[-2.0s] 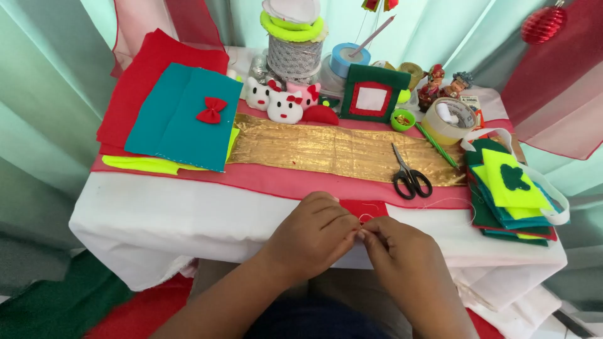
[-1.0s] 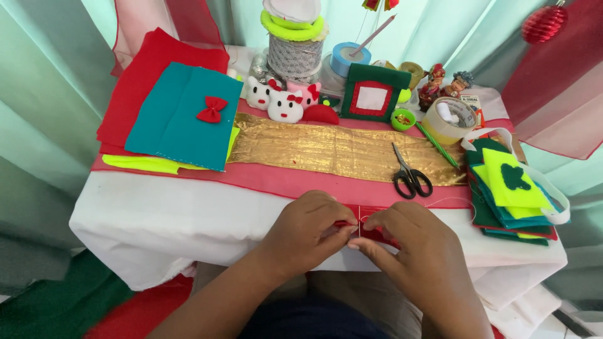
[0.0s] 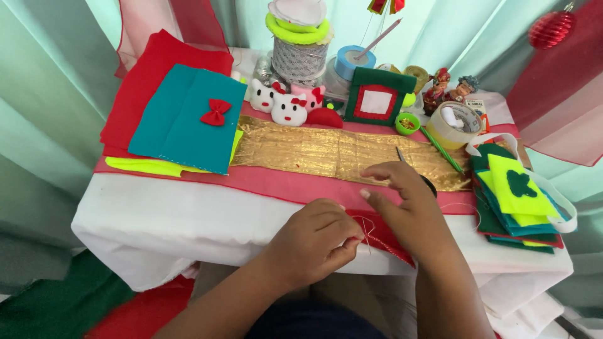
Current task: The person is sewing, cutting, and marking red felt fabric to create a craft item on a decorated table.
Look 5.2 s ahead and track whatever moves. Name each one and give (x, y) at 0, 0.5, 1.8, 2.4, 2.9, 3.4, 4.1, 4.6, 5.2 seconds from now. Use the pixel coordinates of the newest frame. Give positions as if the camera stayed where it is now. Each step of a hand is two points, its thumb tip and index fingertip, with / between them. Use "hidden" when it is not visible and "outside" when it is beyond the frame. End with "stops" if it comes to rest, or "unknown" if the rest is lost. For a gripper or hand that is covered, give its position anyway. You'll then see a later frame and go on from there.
black-handled scissors: (402, 158) (402, 158) (402, 158) (402, 158) (402, 158) (402, 158) (402, 158) (402, 158) (412, 180)
needle with white thread: (367, 235) (371, 230) (512, 307) (543, 240) (545, 246) (543, 249) (413, 257) (465, 203) (458, 206)
left hand: (356, 236)/(356, 238) (357, 237)/(358, 238) (349, 237)/(349, 241) (360, 238)/(367, 222) (359, 246)/(361, 244) (357, 247)/(361, 245) (356, 230)/(357, 230) (351, 230)/(353, 231) (351, 223)/(358, 220)
right hand: (365, 191)/(362, 176) (370, 217)/(373, 221) outside/(549, 333) outside/(590, 258) outside/(594, 266) outside (450, 265)/(440, 247) (497, 170)/(493, 170) (408, 193)/(417, 175)

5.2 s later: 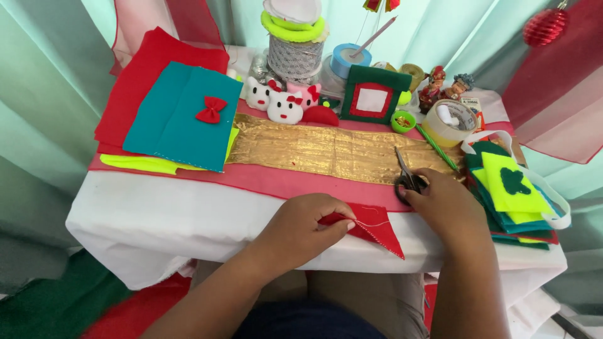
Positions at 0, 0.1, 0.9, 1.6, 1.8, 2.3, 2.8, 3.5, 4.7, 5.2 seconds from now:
red felt pouch: (364, 224) (364, 225) (367, 219) (366, 219) (367, 218) (365, 217) (365, 217) (365, 220) (353, 171) (354, 174)
black-handled scissors: (407, 176) (408, 177) (395, 257) (398, 261) (398, 260) (394, 259) (395, 257) (406, 194) hidden hidden
left hand: (348, 220)/(355, 217) (347, 221)/(354, 217) (349, 220)/(349, 224) (351, 223)/(352, 225) (350, 223)/(351, 226) (349, 220)/(350, 223) (349, 219)/(351, 224) (349, 215)/(351, 214) (347, 188)/(345, 190) (346, 193)/(340, 178)
right hand: (404, 191)/(413, 173) (405, 191)/(413, 176) (403, 285)/(392, 252) (405, 288)/(393, 257) (405, 288)/(392, 258) (400, 284)/(387, 249) (400, 283)/(385, 249) (408, 209)/(408, 195) (367, 204)/(372, 186) (382, 190)/(377, 193)

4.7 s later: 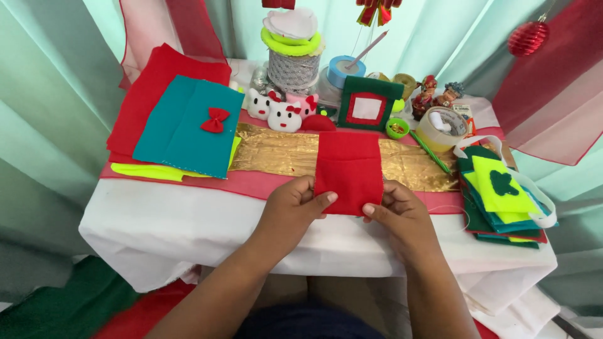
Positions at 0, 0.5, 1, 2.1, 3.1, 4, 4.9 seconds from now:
red felt pouch: (349, 174) (350, 177) (351, 181) (346, 203) (351, 219) (325, 169) (310, 154)
black-handled scissors: hidden hidden (394, 184) (394, 184) (394, 184) (394, 184) (402, 169)
left hand: (343, 190)/(342, 192) (342, 194)/(337, 181) (345, 211)/(341, 189) (337, 185)/(341, 208) (338, 202)/(344, 185) (338, 179)/(334, 162) (305, 159)/(291, 140)
right hand: (363, 206)/(368, 188) (377, 192)/(373, 195) (352, 220)/(360, 191) (372, 188)/(355, 191) (374, 198)/(371, 186) (349, 199)/(347, 205) (403, 188)/(404, 170)

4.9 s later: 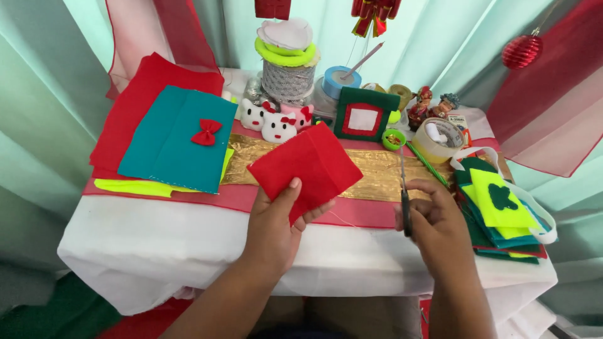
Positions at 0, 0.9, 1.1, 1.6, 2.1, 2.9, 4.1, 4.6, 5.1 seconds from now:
red felt pouch: (305, 171) (325, 182) (325, 182) (321, 181) (316, 180) (313, 179) (319, 191) (313, 192) (313, 194)
black-handled scissors: (404, 195) (381, 213) (382, 212) (381, 214) (378, 219) (370, 232) (376, 238) (369, 242) (369, 247)
left hand: (301, 178)/(286, 157) (318, 201)/(315, 175) (318, 201)/(315, 174) (313, 202)/(307, 173) (309, 197)/(299, 167) (304, 191)/(301, 165) (310, 203)/(311, 175) (300, 199)/(303, 175) (300, 199)/(303, 175)
right hand: (402, 206)/(402, 187) (358, 239)/(374, 212) (358, 239)/(373, 213) (359, 243)/(372, 217) (358, 250)/(373, 220) (361, 264)/(370, 231) (362, 268)/(371, 237) (358, 276)/(368, 243) (361, 279)/(366, 247)

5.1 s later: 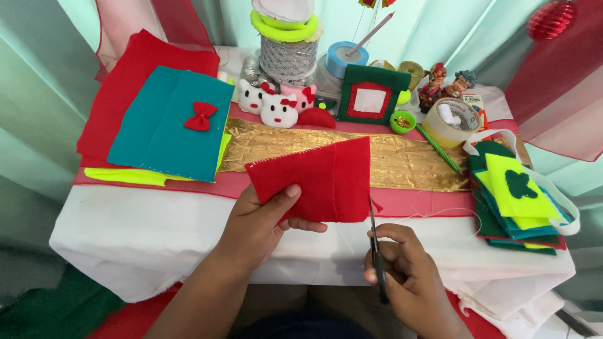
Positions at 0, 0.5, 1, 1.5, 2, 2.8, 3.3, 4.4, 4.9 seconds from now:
red felt pouch: (315, 182) (322, 190) (319, 189) (318, 188) (321, 190) (325, 197) (329, 203) (330, 209) (322, 205)
black-handled scissors: (375, 245) (378, 242) (375, 236) (375, 234) (377, 225) (380, 218) (382, 218) (389, 218) (388, 225)
left hand: (301, 188)/(304, 161) (308, 194)/(312, 168) (307, 196)/(307, 168) (307, 196)/(308, 168) (308, 197)/(310, 171) (315, 202)/(315, 173) (317, 207)/(321, 178) (318, 212)/(323, 185) (305, 203)/(311, 177)
right hand: (366, 271)/(372, 237) (369, 266)/(373, 229) (369, 260)/(374, 226) (375, 259)/(374, 225) (369, 247)/(374, 215) (368, 236)/(375, 209) (371, 238)/(379, 210) (380, 240)/(386, 210) (381, 253)/(385, 217)

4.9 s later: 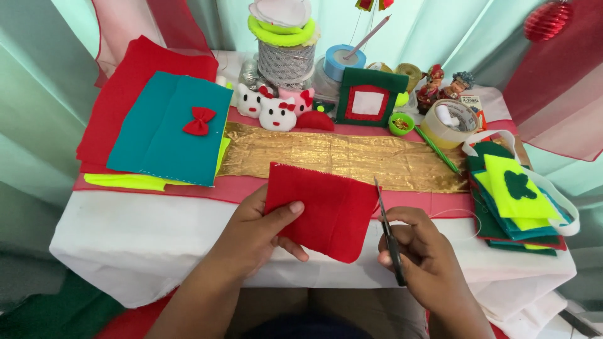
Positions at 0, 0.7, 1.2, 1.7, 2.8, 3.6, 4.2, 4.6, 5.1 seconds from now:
red felt pouch: (320, 209) (323, 211) (316, 204) (305, 203) (304, 205) (297, 205) stops
black-handled scissors: (387, 229) (387, 227) (385, 233) (381, 241) (379, 243) stops
left hand: (304, 207)/(309, 182) (307, 211)/(313, 186) (294, 199)/(304, 182) (283, 192)/(296, 176) (283, 194)/(294, 176) (277, 193)/(288, 178) stops
right hand: (381, 256)/(384, 221) (377, 253)/(380, 220) (387, 256)/(383, 224) (381, 266)/(377, 235) (377, 270)/(373, 235) (375, 273)/(370, 241) stops

